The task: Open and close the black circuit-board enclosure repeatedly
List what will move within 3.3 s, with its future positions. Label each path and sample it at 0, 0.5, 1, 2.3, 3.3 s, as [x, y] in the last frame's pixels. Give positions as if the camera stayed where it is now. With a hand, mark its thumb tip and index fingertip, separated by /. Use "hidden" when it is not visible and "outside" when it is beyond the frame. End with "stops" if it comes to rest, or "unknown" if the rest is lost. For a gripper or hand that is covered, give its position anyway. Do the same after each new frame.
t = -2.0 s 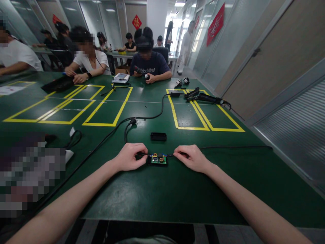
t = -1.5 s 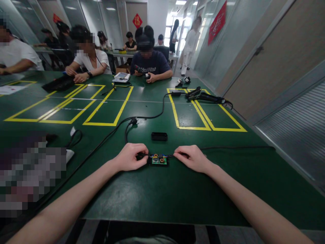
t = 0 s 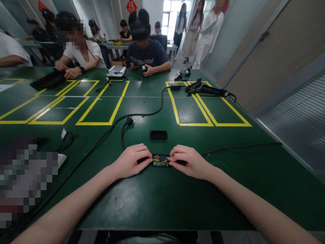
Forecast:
green circuit board with attached black power cord: [160, 161] [159, 153] [159, 153] hidden hidden
black plastic enclosure base: [160, 165] [159, 156] [159, 156] [161, 158] hidden
black plastic enclosure lid: [158, 135] [158, 135] [157, 138] [161, 153] hidden
left hand: [152, 159]/[152, 163] [149, 151]/[153, 141] [153, 158]/[153, 140] [151, 159]/[156, 151] [169, 164]/[170, 138]
right hand: [170, 163]/[172, 167] [169, 152]/[162, 147] [166, 154]/[159, 148] [168, 158]/[165, 153] [165, 158]/[165, 157]

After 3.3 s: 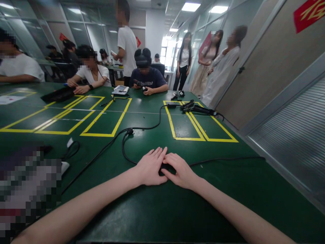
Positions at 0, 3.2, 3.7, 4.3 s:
left hand: [167, 177]/[168, 150] [163, 166]/[165, 149] [153, 149]/[157, 134] [132, 143]/[139, 137]
right hand: [162, 169]/[162, 168] [143, 175]/[135, 160] [164, 166]/[160, 148] [160, 168]/[151, 157]

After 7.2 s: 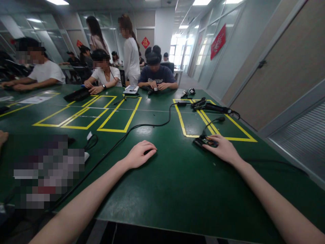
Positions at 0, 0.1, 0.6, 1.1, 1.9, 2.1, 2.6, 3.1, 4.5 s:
green circuit board with attached black power cord: [208, 142] [197, 147] [178, 165] [177, 169] [177, 157] [177, 171] [174, 174] [175, 164] [165, 159]
black plastic enclosure base: [203, 146] [191, 150] [176, 175] [174, 174] [173, 178] [174, 178] [172, 183] [176, 169] [170, 164]
black plastic enclosure lid: [201, 140] [190, 144] [171, 161] [171, 156] [171, 146] [166, 144] stops
left hand: [156, 150]/[157, 152] [156, 151]/[157, 152] [166, 169]/[169, 158] [168, 180]/[174, 156] [163, 186]/[170, 153] [163, 184]/[169, 154] [159, 171]/[163, 165] [159, 166]/[163, 162] [155, 158]/[155, 155]
right hand: [202, 144]/[205, 141] [193, 152]/[193, 147] [177, 171]/[174, 163] [175, 172]/[172, 168] [177, 160]/[173, 152] [174, 173]/[170, 163] [175, 206]/[165, 163] [174, 169]/[170, 158] [169, 168]/[165, 150]

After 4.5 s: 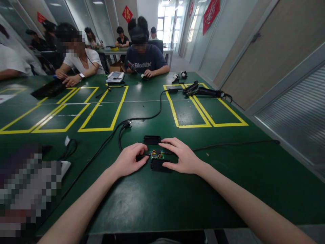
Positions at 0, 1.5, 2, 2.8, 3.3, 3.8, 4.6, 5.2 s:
green circuit board with attached black power cord: [157, 155] [157, 153] [158, 153] [159, 150] [158, 165] [159, 160] stops
left hand: [146, 156]/[147, 152] [147, 155]/[151, 148] [147, 158]/[151, 148] [146, 153]/[146, 153] [151, 172]/[150, 158] [151, 168]/[149, 158] [148, 159]/[150, 161] [149, 159]/[150, 162]
right hand: [162, 165]/[157, 146] [166, 159]/[163, 146] [169, 153]/[167, 154] [169, 150]/[169, 152] [169, 166]/[169, 164] [168, 158]/[168, 158] [169, 156]/[167, 159] [172, 159]/[168, 160]

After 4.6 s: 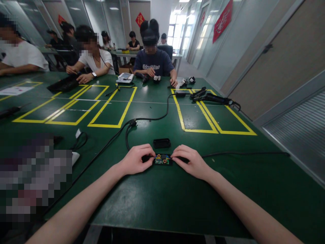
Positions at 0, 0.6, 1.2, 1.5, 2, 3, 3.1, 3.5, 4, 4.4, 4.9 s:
black plastic enclosure lid: [162, 143] [162, 143] [162, 143] [162, 143] [162, 143] [163, 151] [163, 152] [163, 159] [164, 160] [166, 161] [168, 159]
left hand: [152, 158]/[154, 160] [153, 158]/[154, 161] [153, 158]/[154, 159] [156, 161]/[152, 163] [158, 169]/[159, 147] [155, 167]/[162, 148] [155, 167]/[162, 148] [155, 165]/[161, 157] [157, 167]/[162, 161] [162, 163]/[162, 162] [166, 163]/[166, 153]
right hand: [173, 157]/[171, 160] [177, 161]/[171, 161] [176, 161]/[172, 161] [175, 162]/[173, 164] [172, 155]/[166, 146] [175, 154]/[168, 147] [175, 155]/[168, 147] [173, 159]/[167, 153] [172, 159]/[170, 158] [178, 152]/[197, 160] [174, 154]/[194, 160]

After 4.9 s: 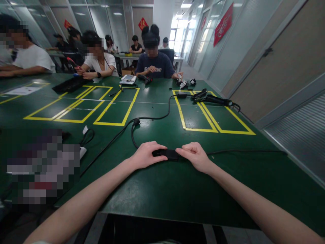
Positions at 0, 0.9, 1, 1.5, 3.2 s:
black plastic enclosure base: [170, 159] [158, 157] [158, 157] [159, 157] [236, 115]
black plastic enclosure lid: [170, 154] [158, 154] [158, 154] [158, 154] [236, 111]
left hand: [167, 159]/[167, 150] [165, 160]/[166, 155] [165, 160]/[165, 156] [167, 163]/[166, 154] [160, 150]/[163, 151]
right hand: [176, 148]/[194, 156] [155, 159]/[174, 158] [155, 159]/[174, 158] [160, 151]/[176, 151] [230, 118]/[236, 119]

